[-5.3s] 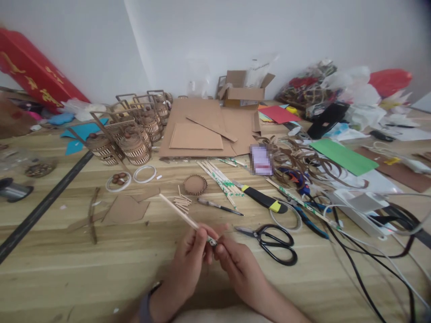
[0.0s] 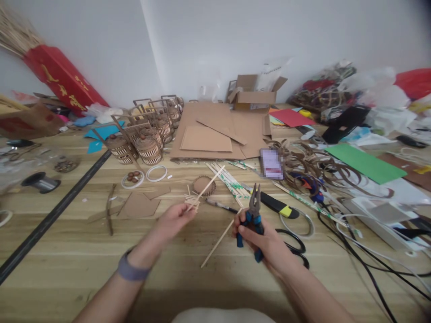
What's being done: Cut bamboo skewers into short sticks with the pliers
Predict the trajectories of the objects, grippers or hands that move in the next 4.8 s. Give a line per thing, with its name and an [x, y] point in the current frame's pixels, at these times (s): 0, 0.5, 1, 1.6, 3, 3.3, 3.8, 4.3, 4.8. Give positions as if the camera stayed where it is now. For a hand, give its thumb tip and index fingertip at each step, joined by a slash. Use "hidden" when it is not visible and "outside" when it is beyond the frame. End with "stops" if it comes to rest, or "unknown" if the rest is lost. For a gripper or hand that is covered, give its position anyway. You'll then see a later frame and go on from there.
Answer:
blue-handled pliers: [253, 218] [241, 214] [232, 219] [227, 230] [224, 231] [225, 226] [222, 234] [220, 235] [236, 238]
bamboo stick: [207, 187] [222, 198] [220, 214] [206, 209] [201, 198] [194, 196] [202, 192] [195, 190] [196, 193]
left hand: [197, 207]/[194, 216] [215, 219]/[217, 229] [224, 232]/[222, 239] [216, 220]/[215, 231] [218, 231]/[219, 233] [215, 226]/[214, 225] [221, 225]/[220, 225] [217, 225]/[215, 226] [213, 229]/[211, 232]
right hand: [237, 225]/[240, 221] [223, 219]/[232, 218] [214, 230]/[225, 225] [209, 249]/[219, 231] [210, 247]/[220, 240] [225, 224]/[222, 238] [228, 225]/[217, 247] [218, 249]/[210, 243] [235, 246]/[225, 248]

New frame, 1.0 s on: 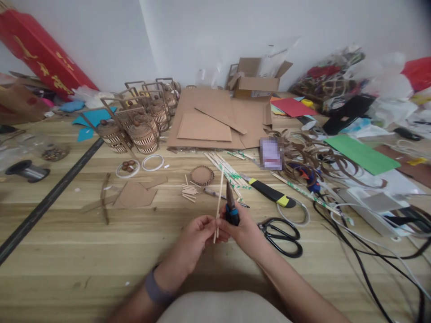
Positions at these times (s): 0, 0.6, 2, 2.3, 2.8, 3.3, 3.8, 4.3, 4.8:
blue-handled pliers: [231, 208] [226, 219] [223, 220] [224, 215] [222, 223] [219, 224] [236, 227] [240, 233] [236, 236]
bamboo stick: [219, 204] [205, 198] [199, 187] [193, 185] [201, 181] [193, 179] [195, 183] [213, 198] [229, 210]
short bamboo piece: hidden hidden [207, 217] [204, 214] [212, 211] [207, 211] [203, 217] [214, 228] [220, 239]
left hand: [223, 221]/[220, 227] [215, 209]/[213, 220] [217, 220]/[217, 222] [214, 215]/[212, 215] [220, 214]/[219, 214] [216, 214]/[214, 215] [212, 218]/[210, 221] [223, 231]/[220, 238] [233, 242]/[231, 248]
right hand: [213, 219]/[223, 214] [208, 237]/[218, 219] [209, 235]/[218, 228] [224, 213]/[220, 226] [227, 214]/[215, 235] [217, 237]/[209, 232] [234, 234]/[223, 236] [235, 242]/[234, 246] [232, 250]/[233, 252]

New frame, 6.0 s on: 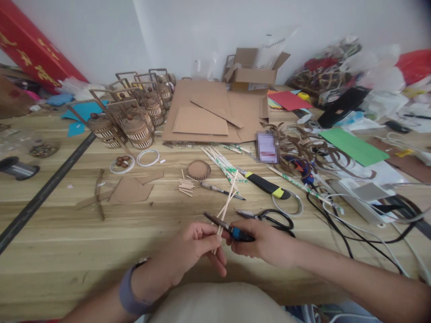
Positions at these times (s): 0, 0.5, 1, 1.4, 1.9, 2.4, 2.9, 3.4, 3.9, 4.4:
blue-handled pliers: [234, 231] [234, 231] [234, 233] [235, 234] [248, 210] [225, 210] [222, 208] [227, 221] [225, 220] [223, 226]
bamboo stick: [226, 208] [228, 207] [228, 212] [230, 211] [221, 186] [240, 203] [240, 202] [232, 209] [242, 203] [226, 206]
left hand: [229, 240]/[226, 252] [231, 232]/[228, 248] [232, 233]/[229, 248] [231, 233]/[229, 251] [205, 211]/[208, 222] [204, 219]/[209, 223] [208, 216]/[211, 224] [202, 232]/[204, 243] [208, 217]/[215, 222] [219, 224]/[220, 234]
right hand: [234, 249]/[232, 247] [239, 251]/[230, 246] [242, 258]/[232, 251] [244, 255]/[236, 251] [242, 216]/[241, 218] [223, 213]/[225, 215] [222, 212]/[224, 214] [220, 226]/[223, 230] [226, 227]/[214, 210] [220, 230]/[209, 206]

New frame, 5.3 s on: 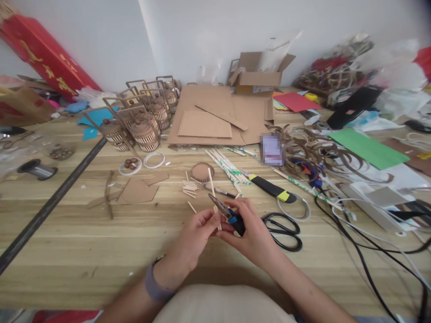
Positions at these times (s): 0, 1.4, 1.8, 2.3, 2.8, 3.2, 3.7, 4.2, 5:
blue-handled pliers: [230, 217] [240, 240] [239, 239] [241, 242] [239, 239] [240, 237] [250, 213] [230, 212] [230, 213]
bamboo stick: [213, 190] [230, 220] [231, 220] [234, 221] [233, 219] [235, 215] [220, 202] [237, 209] [233, 212]
short bamboo piece: [216, 214] [222, 237] [223, 237] [225, 241] [224, 236] [225, 234] hidden hidden hidden
left hand: [228, 211]/[228, 224] [236, 236]/[236, 250] [235, 238]/[237, 253] [237, 239]/[237, 257] [235, 234]/[233, 251] [234, 230]/[233, 250] [209, 217]/[210, 230] [207, 223]/[210, 228] [214, 224]/[212, 238]
right hand: [220, 228]/[222, 205] [245, 261]/[237, 257] [243, 262]/[237, 257] [245, 262]/[239, 258] [244, 262]/[236, 255] [242, 257]/[238, 250] [242, 220]/[243, 221] [227, 216]/[230, 217] [223, 218]/[228, 223]

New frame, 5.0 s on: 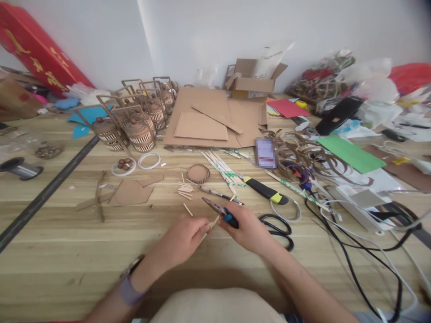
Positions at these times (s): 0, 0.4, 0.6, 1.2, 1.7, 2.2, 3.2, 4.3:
blue-handled pliers: [226, 214] [243, 212] [233, 218] [224, 219] [220, 220] [248, 237] [235, 239] [236, 241]
bamboo stick: [228, 214] [231, 223] [220, 228] [217, 225] [215, 203] [217, 218] [228, 225] [229, 225]
short bamboo piece: hidden [205, 217] [210, 218] hidden hidden [212, 227] [219, 235] [219, 236]
left hand: [209, 225]/[207, 240] [211, 216]/[208, 233] [218, 215]/[215, 230] [224, 221]/[219, 236] [222, 219]/[221, 223] [219, 227]/[222, 233] [230, 234]/[231, 250] [231, 231]/[229, 250]
right hand: [218, 220]/[224, 224] [226, 219]/[231, 224] [226, 222]/[222, 220] [220, 224]/[210, 205] [213, 231]/[211, 204] [246, 251]/[239, 247] [239, 259]/[229, 253] [238, 261]/[232, 254]

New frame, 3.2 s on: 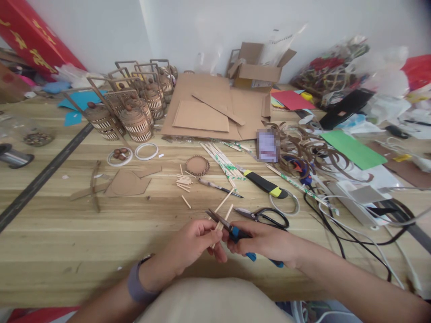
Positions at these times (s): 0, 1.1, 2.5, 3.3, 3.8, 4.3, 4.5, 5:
blue-handled pliers: [234, 232] [234, 233] [227, 213] [235, 217] [227, 208] [224, 213] [223, 214] [240, 205]
bamboo stick: [227, 218] [228, 218] [216, 216] hidden hidden hidden hidden hidden
short bamboo piece: [218, 228] [218, 229] hidden [211, 213] [212, 216] [209, 214] [208, 213] [205, 211]
right hand: [237, 252]/[228, 246] [236, 253]/[230, 247] [225, 214]/[228, 217] [227, 219]/[228, 222] [218, 223]/[218, 199] [212, 227]/[216, 190] [211, 228]/[216, 190] [229, 210]/[227, 205]

